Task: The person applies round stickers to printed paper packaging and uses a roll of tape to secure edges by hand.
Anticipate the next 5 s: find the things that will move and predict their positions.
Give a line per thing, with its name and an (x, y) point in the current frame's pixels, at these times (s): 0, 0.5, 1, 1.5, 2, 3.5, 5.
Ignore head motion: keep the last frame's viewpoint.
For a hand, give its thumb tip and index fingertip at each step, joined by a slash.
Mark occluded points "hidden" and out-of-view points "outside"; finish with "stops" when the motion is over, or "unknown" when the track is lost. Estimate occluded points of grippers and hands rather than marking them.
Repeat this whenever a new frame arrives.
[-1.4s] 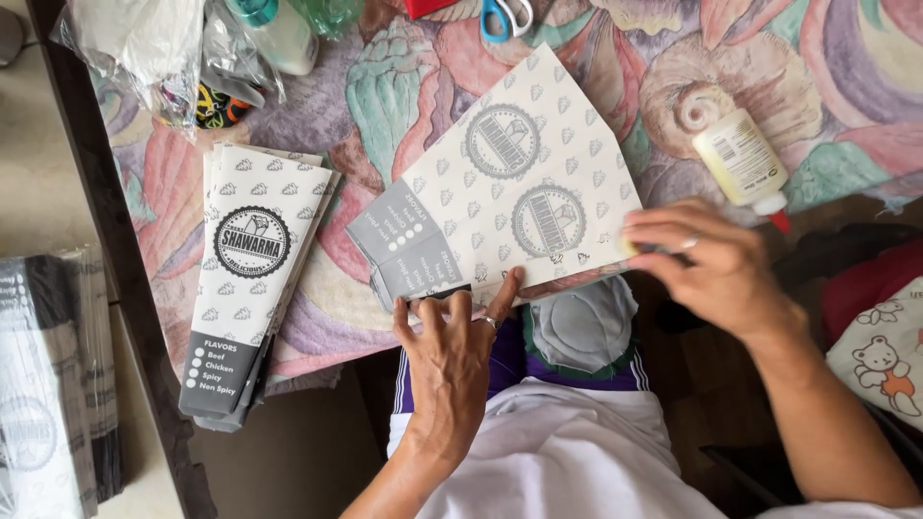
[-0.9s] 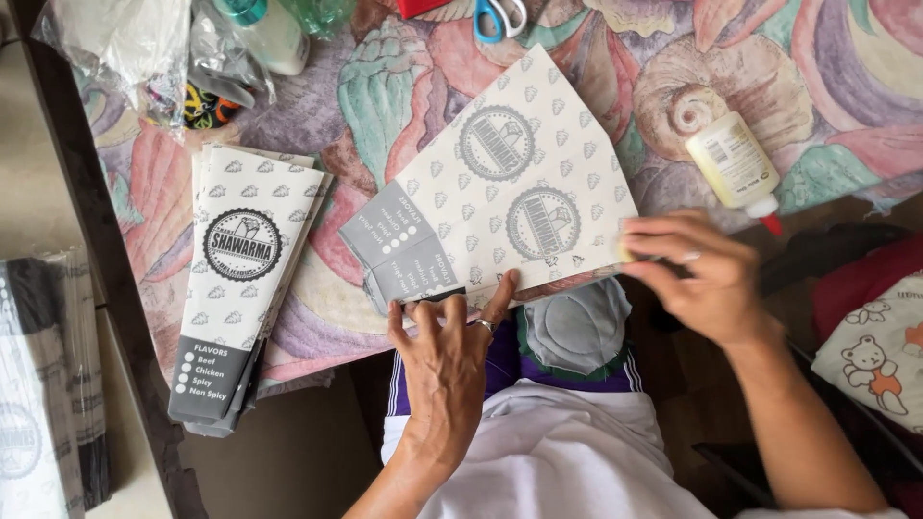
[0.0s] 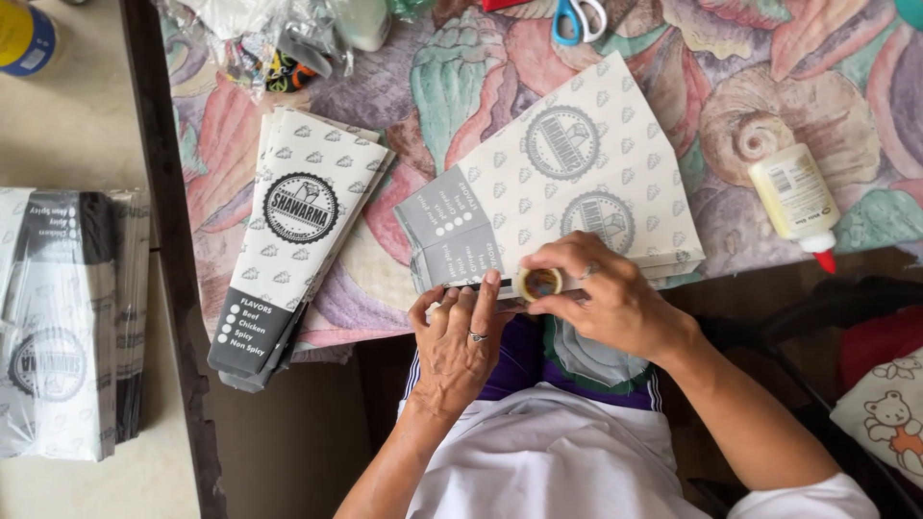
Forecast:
small yellowish tape roll: (541, 283) (490, 280) (435, 285) (447, 278) (380, 271) stops
printed shawarma paper wrapper: (555, 195) (555, 199) (550, 202) (551, 199) (554, 199) (547, 186) (554, 229)
left hand: (503, 305)/(495, 275) (512, 307)/(499, 275) (439, 305)/(435, 286) (448, 302)/(447, 280) (437, 291)/(441, 284) (521, 304)/(498, 269) (464, 283)/(474, 272)
right hand: (526, 303)/(529, 261) (530, 301)/(537, 277) (544, 288)/(539, 282) (545, 290)/(541, 281) (546, 291)/(539, 276) (533, 263)/(529, 264) (523, 264)/(531, 257)

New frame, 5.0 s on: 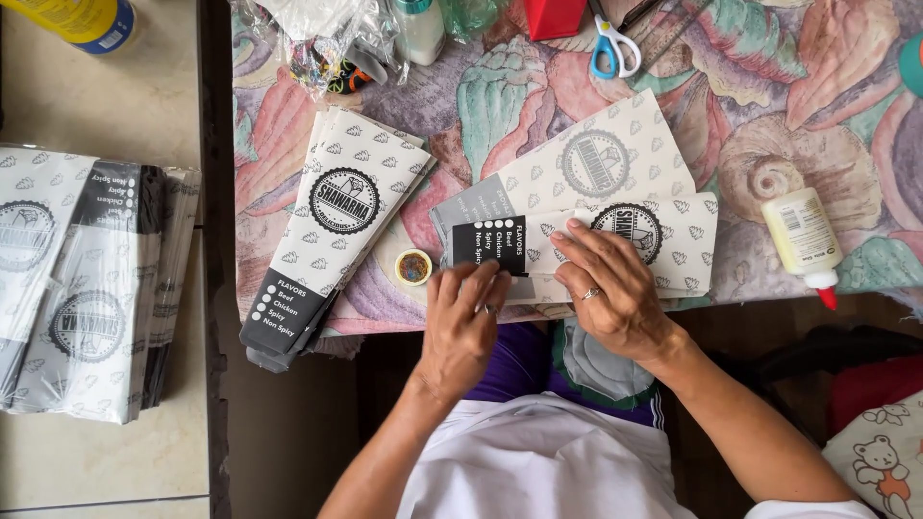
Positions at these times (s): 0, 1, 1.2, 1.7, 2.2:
left hand: (496, 285)/(505, 275) (502, 275)/(499, 282) (502, 277)/(498, 283) (491, 263)/(506, 278) (510, 274)/(534, 268)
right hand: (552, 272)/(559, 267) (676, 280)/(673, 282) (678, 282)/(673, 283) (676, 278)/(679, 281) (684, 271)/(683, 282)

